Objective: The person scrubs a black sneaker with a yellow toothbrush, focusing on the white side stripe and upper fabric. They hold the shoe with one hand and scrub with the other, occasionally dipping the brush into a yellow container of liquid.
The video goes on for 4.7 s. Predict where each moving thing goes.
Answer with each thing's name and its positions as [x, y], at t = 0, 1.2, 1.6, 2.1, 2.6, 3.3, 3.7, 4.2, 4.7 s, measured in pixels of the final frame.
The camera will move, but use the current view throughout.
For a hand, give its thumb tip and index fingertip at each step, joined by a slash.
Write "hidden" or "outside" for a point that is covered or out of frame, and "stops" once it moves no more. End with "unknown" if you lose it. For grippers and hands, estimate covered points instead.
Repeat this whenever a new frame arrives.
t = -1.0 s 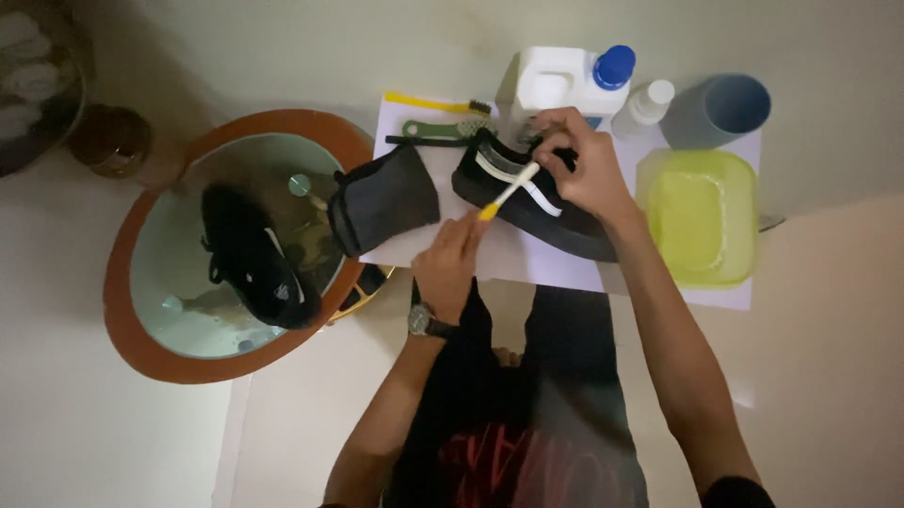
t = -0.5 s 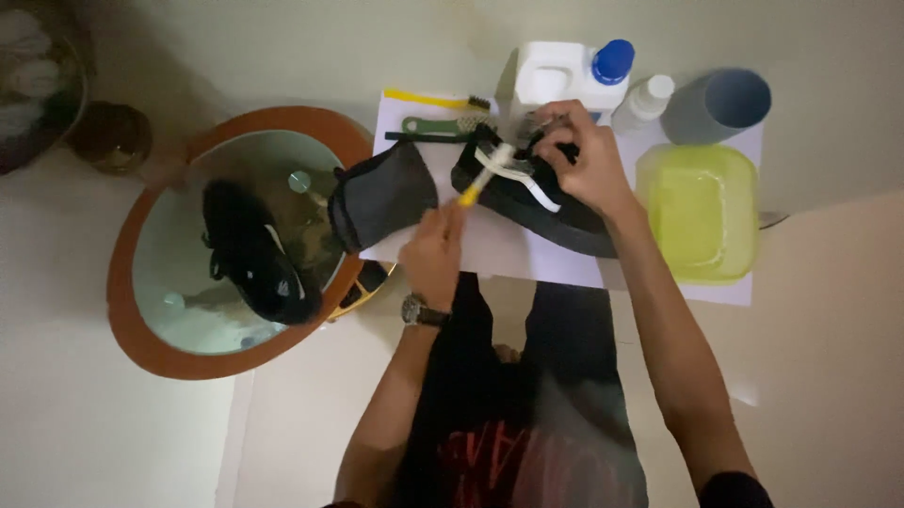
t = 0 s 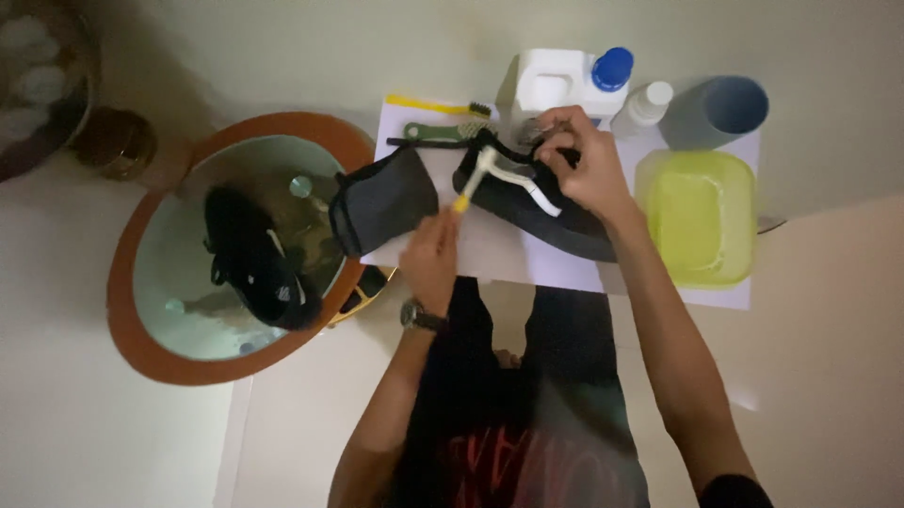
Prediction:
yellow and white toothbrush: [472, 185] [467, 178] [468, 176] [452, 179] [460, 197] [461, 175] [442, 150] [554, 153] [531, 162]
black sneaker with white stripe: [534, 200] [530, 203] [534, 203] [527, 213] [533, 225] [530, 231] [522, 215] [523, 246] [549, 258]
left hand: [455, 214]/[449, 208] [454, 217]/[450, 213] [450, 223]/[444, 220] [443, 217]/[439, 212] [444, 242]/[448, 231] [450, 209]/[463, 215] [443, 184]/[445, 181] [547, 201]/[541, 179] [551, 253]/[527, 214]
right hand: [543, 149]/[541, 122] [537, 160]/[537, 129] [536, 163]/[536, 135] [535, 165]/[534, 140] [526, 184]/[522, 176] [561, 301]/[596, 212] [585, 240]/[575, 177] [598, 213]/[574, 185] [596, 193]/[565, 188]

